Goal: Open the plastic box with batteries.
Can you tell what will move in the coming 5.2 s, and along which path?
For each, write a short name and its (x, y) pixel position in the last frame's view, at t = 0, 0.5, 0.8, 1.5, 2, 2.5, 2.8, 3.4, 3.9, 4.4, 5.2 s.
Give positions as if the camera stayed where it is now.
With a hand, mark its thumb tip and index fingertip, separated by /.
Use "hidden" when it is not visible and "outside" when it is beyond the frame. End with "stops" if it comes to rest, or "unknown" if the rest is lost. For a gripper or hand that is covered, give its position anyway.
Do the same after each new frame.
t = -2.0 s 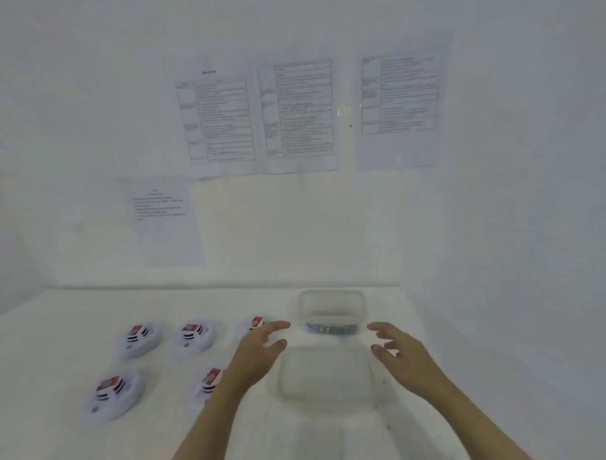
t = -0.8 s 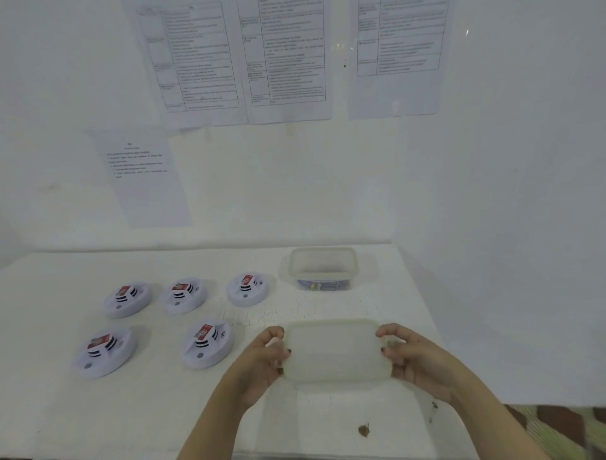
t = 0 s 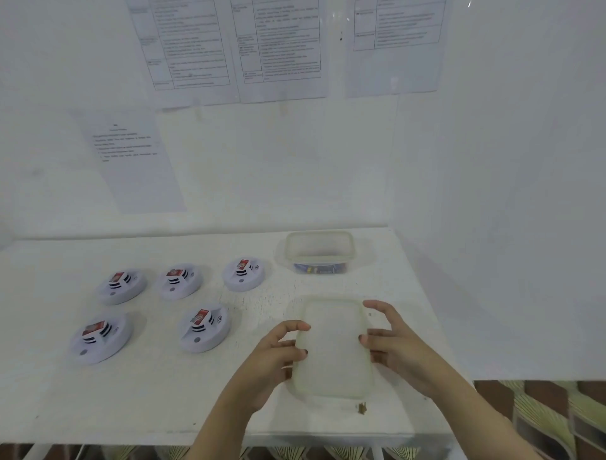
large clear lid with green seal: (331, 347) (332, 350) (336, 345) (327, 336) (322, 338) (322, 312) (317, 268) (321, 214) (323, 231) stops
large clear plastic box: (331, 354) (332, 357) (336, 352) (327, 346) (323, 346) stops
small clear plastic box of batteries: (320, 256) (320, 256) (320, 256) (320, 256) (320, 256) (320, 256) (320, 256) (320, 256) (320, 255) (322, 273) (322, 276)
small clear lid with green seal: (320, 246) (320, 246) (320, 246) (320, 246) (320, 246) (320, 246) (320, 246) (320, 246) (319, 246) (321, 263) (321, 264)
left hand: (305, 359)/(312, 333) (308, 367)/(290, 345) (308, 361)/(284, 342) (294, 303)/(297, 287) (275, 330)/(280, 318) (248, 328)/(263, 293) (245, 266)/(249, 261) (284, 211)/(282, 212) (291, 236)/(288, 240) (290, 268)/(286, 246) (302, 269)/(308, 252)
right hand: (357, 342)/(357, 311) (355, 339)/(358, 332) (358, 335)/(364, 334) (362, 336)/(363, 293) (367, 321)/(382, 317) (384, 322)/(372, 309) (371, 282)/(365, 268) (354, 215)/(355, 214) (345, 238)/(349, 244) (354, 270)/(351, 251) (348, 258)/(368, 240)

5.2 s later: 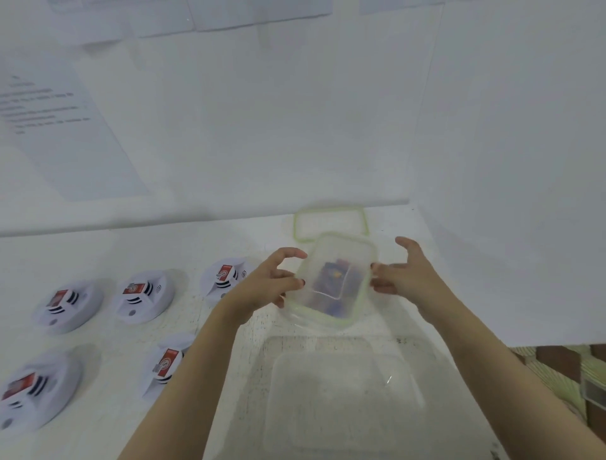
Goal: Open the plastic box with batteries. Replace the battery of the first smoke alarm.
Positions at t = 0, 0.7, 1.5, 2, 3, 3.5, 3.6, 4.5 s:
small clear plastic box of batteries: (331, 286) (346, 284) stops
small clear lid with green seal: (331, 278) (346, 276) (349, 273) (348, 270) (340, 204) (329, 220) (329, 221) (321, 224)
left hand: (305, 284)/(312, 258) (321, 283)/(313, 267) (325, 274)/(326, 237) (303, 260)/(313, 253) (278, 206)/(281, 202) (284, 226)/(286, 217) (285, 227)/(286, 221) (171, 417)/(168, 327)
right hand: (368, 266)/(393, 235) (358, 275)/(360, 246) (368, 290)/(359, 253) (376, 245)/(367, 233) (399, 178)/(393, 195) (375, 221)/(365, 214) (375, 220)/(365, 217) (193, 359)/(196, 327)

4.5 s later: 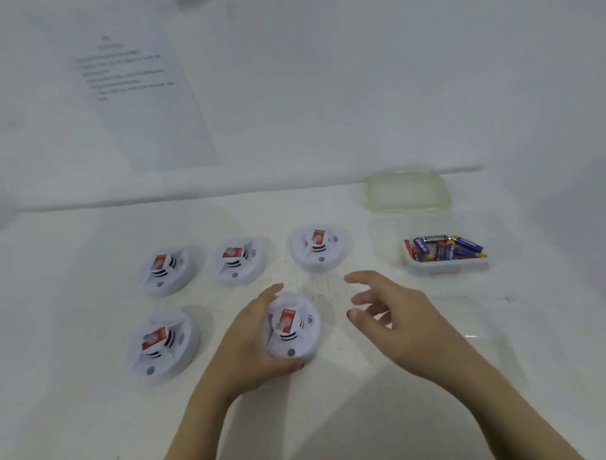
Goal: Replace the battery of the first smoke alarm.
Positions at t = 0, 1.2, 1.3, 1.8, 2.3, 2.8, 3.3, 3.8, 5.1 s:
round white smoke alarm: (291, 327) (248, 307) (249, 308) (251, 314) (245, 328) (237, 322) (242, 332) (228, 309) (339, 309)
white mounting plate: hidden (253, 301) (255, 302) (257, 309) (254, 323) (240, 319) (250, 321) (301, 343) hidden
black Eveready AA battery: hidden hidden hidden hidden hidden hidden hidden (267, 303) (368, 307)
black Eveready AA battery: hidden hidden hidden hidden hidden hidden hidden (253, 304) (355, 306)
left hand: (312, 363)/(289, 284) (271, 357)/(258, 255) (279, 362)/(261, 257) (277, 370)/(270, 269) (265, 381)/(274, 279) (257, 369)/(270, 276) (248, 376)/(271, 285) (246, 352)/(244, 274) (356, 387)/(353, 274)
right hand: (347, 308)/(340, 279) (275, 335)/(280, 267) (271, 340)/(272, 270) (264, 343)/(255, 279) (266, 363)/(243, 296) (266, 354)/(247, 283) (270, 353)/(261, 296) (304, 345)/(292, 304) (366, 312)/(361, 285)

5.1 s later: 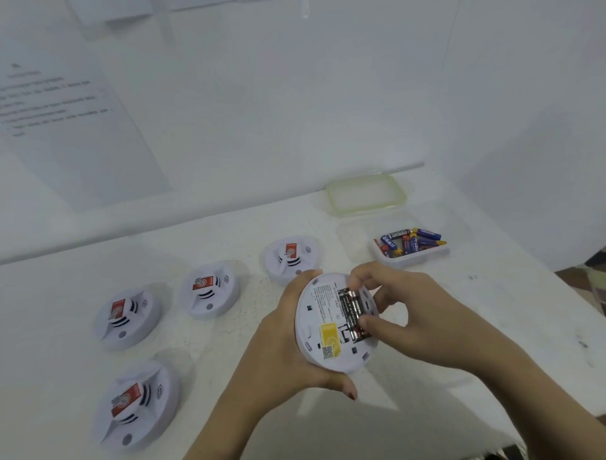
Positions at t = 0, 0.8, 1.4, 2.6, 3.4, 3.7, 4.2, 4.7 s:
round white smoke alarm: (337, 322) (429, 305) (459, 314) (445, 306) (419, 282) (394, 277) (379, 239) (370, 237)
black Eveready AA battery: (358, 313) (423, 298) (448, 303) (479, 358) stops
black Eveready AA battery: (347, 315) (426, 300) (450, 306) (430, 301) (437, 291) (467, 321) stops
left hand: (362, 397)/(343, 284) (465, 374)/(434, 255) (493, 377)/(466, 269) (471, 354)/(441, 258) (451, 331)/(407, 240) (416, 326)/(386, 240) (396, 276)/(366, 211) (386, 272)/(356, 209)
right hand: (358, 318)/(349, 293) (443, 301)/(434, 276) (475, 304)/(458, 266) (462, 316)/(435, 270) (479, 290)/(449, 281) (477, 295)/(449, 294) (400, 235)/(414, 230) (401, 240)/(406, 232)

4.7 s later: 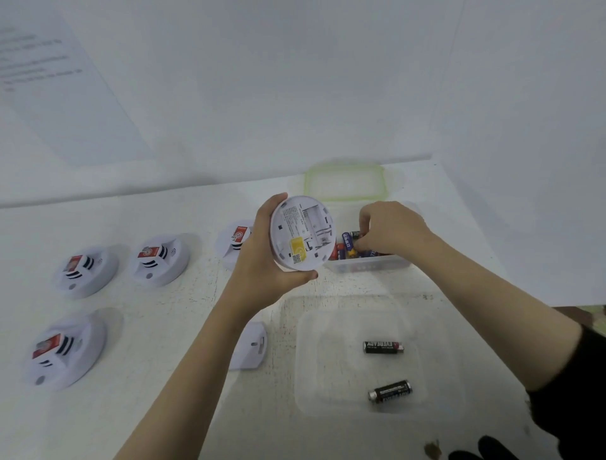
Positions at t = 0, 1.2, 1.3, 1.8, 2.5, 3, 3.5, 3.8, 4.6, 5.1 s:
round white smoke alarm: (302, 233) (309, 248) (308, 248) (309, 255) (291, 228) (283, 233) (287, 240) (277, 250) (195, 305) (140, 330)
blue and red AA battery: hidden (324, 237) (323, 237) (326, 245) (303, 216) (296, 221) (302, 222) (295, 229) (221, 286) (163, 312)
blue and red AA battery: hidden hidden hidden hidden hidden hidden (312, 237) (290, 240) (214, 293) (153, 319)
left hand: (316, 275)/(289, 201) (320, 295)/(298, 213) (319, 297)/(299, 206) (330, 297)/(314, 220) (305, 274)/(283, 200) (304, 277)/(277, 204) (312, 284)/(281, 199) (300, 299)/(273, 207) (210, 368)/(195, 250) (152, 384)/(142, 284)
right hand: (358, 241)/(366, 234) (324, 232)/(313, 217) (327, 234)/(313, 221) (325, 236)/(312, 229) (342, 229)/(334, 224) (333, 247)/(337, 236) (318, 243)/(321, 236) (307, 259)/(290, 240) (223, 320)/(208, 263) (177, 316)/(161, 278)

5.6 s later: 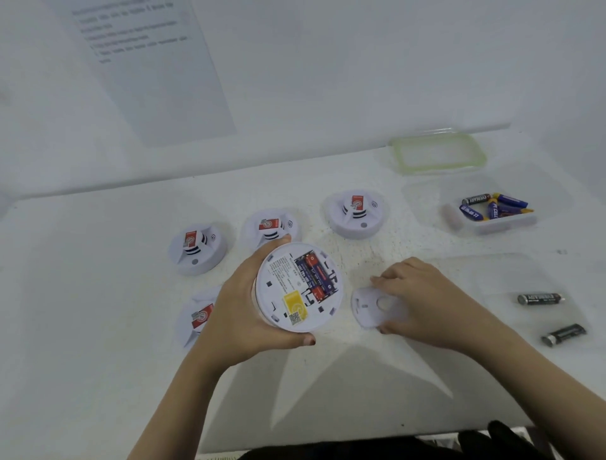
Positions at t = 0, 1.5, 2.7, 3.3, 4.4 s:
round white smoke alarm: (299, 287) (310, 279) (322, 273) (323, 276) (332, 297)
white mounting plate: (383, 304) (316, 276) (338, 273) hidden hidden
left hand: (316, 340)/(292, 242) (326, 332)/(320, 234) (350, 328)/(330, 211) (331, 317)/(304, 242) (339, 347)/(313, 279)
right hand: (372, 323)/(362, 277) (315, 307)/(303, 246) (308, 287)/(324, 207) (351, 259)/(332, 234) (333, 326)/(327, 262)

